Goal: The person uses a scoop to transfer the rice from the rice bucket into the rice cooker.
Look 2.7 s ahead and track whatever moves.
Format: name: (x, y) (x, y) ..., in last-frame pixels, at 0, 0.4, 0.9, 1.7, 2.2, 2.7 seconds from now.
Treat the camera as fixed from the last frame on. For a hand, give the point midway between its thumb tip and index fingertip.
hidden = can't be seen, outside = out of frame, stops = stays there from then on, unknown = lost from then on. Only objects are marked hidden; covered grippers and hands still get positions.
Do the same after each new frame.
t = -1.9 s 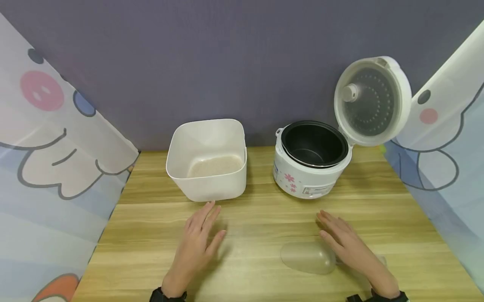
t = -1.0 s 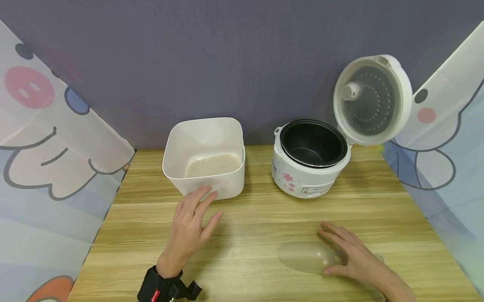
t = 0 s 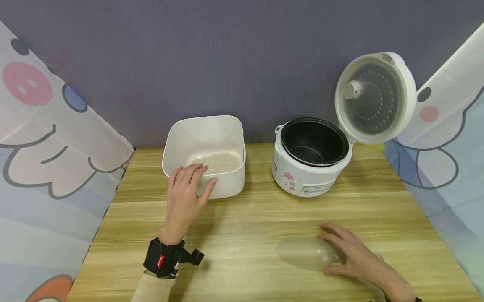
clear plastic scoop: (317, 254) (313, 245) (305, 223) (290, 190) (276, 164) (242, 130)
right hand: (322, 260) (318, 249) (311, 227) (296, 199) (287, 180) (261, 145)

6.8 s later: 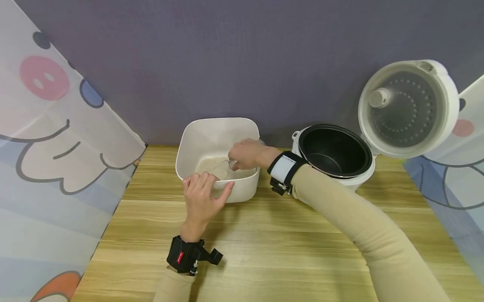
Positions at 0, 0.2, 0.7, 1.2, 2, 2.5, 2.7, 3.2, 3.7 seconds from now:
clear plastic scoop: (225, 169) (223, 169) (219, 165) (218, 164) (218, 163) (217, 161) (218, 157) (223, 155) (235, 149)
right hand: (235, 169) (232, 171) (229, 166) (229, 161) (229, 160) (230, 155) (232, 152) (236, 151) (250, 146)

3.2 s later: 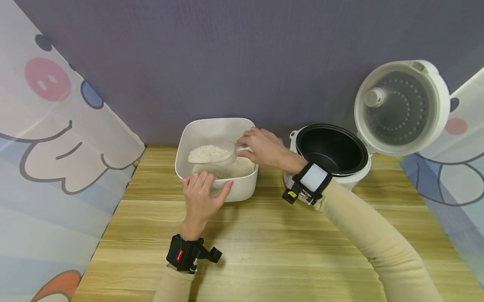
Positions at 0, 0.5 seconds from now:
clear plastic scoop: (222, 154) (233, 149)
right hand: (235, 150) (248, 145)

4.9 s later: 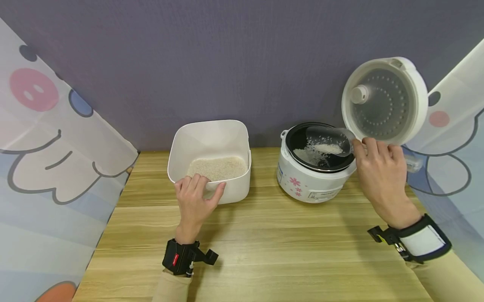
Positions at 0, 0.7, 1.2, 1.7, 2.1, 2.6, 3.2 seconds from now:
clear plastic scoop: (337, 142) (339, 139) (336, 143) (337, 138) (339, 134) (331, 127) (293, 121)
right hand: (363, 141) (364, 144) (358, 147) (359, 142) (367, 132) (363, 125) (315, 117)

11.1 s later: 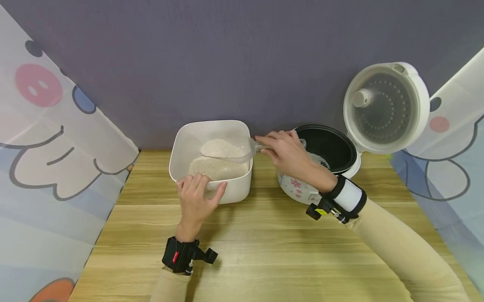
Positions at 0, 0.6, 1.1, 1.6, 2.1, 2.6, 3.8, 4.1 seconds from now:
clear plastic scoop: (237, 149) (266, 144) (299, 141) (321, 142) (332, 143) (336, 145) (342, 140) (342, 142)
right hand: (258, 145) (291, 141) (323, 141) (349, 145) (360, 148) (368, 145) (366, 145) (370, 143)

